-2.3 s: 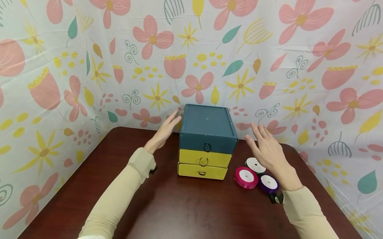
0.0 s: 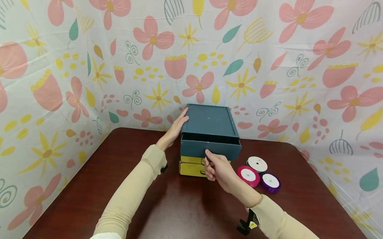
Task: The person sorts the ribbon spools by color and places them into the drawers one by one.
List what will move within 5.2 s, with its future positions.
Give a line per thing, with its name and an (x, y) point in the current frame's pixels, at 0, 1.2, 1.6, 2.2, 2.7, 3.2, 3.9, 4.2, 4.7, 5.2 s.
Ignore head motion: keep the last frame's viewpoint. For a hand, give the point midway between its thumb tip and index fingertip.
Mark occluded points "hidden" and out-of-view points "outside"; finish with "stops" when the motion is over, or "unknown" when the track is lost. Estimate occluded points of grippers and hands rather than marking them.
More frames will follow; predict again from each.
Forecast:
teal drawer: (210, 147) (211, 161) (211, 166) stops
pink ribbon spool: (248, 176) (248, 176) (248, 176) (248, 176) (248, 176) (248, 176) hidden hidden hidden (250, 160)
right hand: (212, 158) (212, 175) (212, 181) (227, 192) (255, 153) (247, 170) (243, 178) (243, 178) (244, 172) (250, 159)

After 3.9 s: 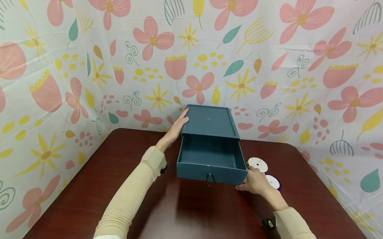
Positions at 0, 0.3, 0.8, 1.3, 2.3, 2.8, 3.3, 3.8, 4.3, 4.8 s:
pink ribbon spool: hidden hidden hidden (251, 161) (251, 141) (228, 145) (217, 149) (211, 149) (210, 153) (212, 154)
right hand: (243, 179) (243, 179) (245, 173) (251, 160) (249, 140) (227, 144) (217, 149) (212, 150) (211, 148) (220, 165)

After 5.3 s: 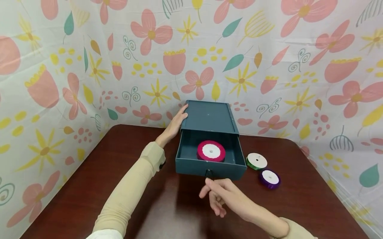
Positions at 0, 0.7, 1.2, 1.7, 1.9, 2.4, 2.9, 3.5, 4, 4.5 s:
teal drawer: (210, 165) (211, 164) (211, 159) (211, 153) (211, 152) (210, 146) (209, 141) stops
pink ribbon spool: (211, 151) (211, 151) (211, 147) (211, 141) (211, 140) (210, 136) hidden hidden hidden hidden
right hand: (210, 190) (209, 176) (212, 170) (212, 164) (212, 162) (211, 155) (211, 149) (211, 144) (204, 170) (205, 158)

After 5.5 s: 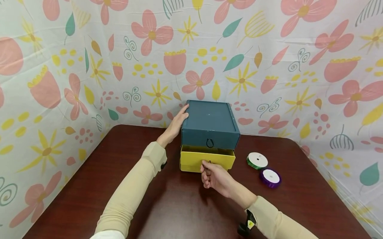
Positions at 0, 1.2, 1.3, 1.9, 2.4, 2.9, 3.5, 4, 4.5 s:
yellow drawer: (207, 159) (207, 166) (208, 167) (207, 171) (207, 174) (207, 176) stops
right hand: (208, 166) (209, 179) (209, 181) (208, 188) (207, 193) (206, 203) (227, 187) (271, 136) unknown

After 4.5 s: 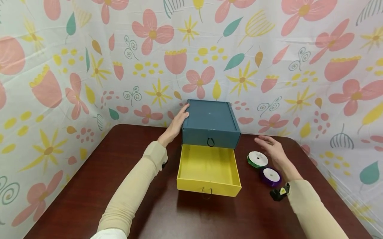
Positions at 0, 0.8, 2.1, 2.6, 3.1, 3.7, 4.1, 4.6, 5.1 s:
green ribbon spool: (257, 159) (254, 158) (247, 159) (246, 159) (242, 157) (218, 160) (208, 162) stops

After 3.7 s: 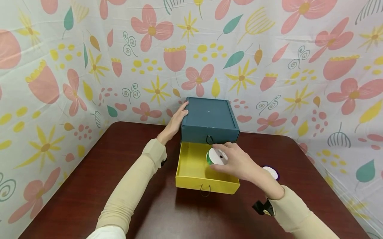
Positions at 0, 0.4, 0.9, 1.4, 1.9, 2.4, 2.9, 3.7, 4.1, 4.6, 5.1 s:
yellow drawer: (207, 175) (207, 175) (207, 175) (207, 175) (207, 175) (207, 175) (208, 179) (209, 175) (209, 172) (209, 166) (208, 160)
green ribbon spool: (217, 158) (207, 160) (204, 160) (207, 162) (207, 162) (207, 162) (207, 162) (208, 158) (208, 156) (207, 152) (207, 149)
right hand: (217, 157) (209, 159) (207, 161) (208, 166) (203, 222) (200, 198) (205, 193) (210, 187) (209, 184) (209, 176) (209, 169)

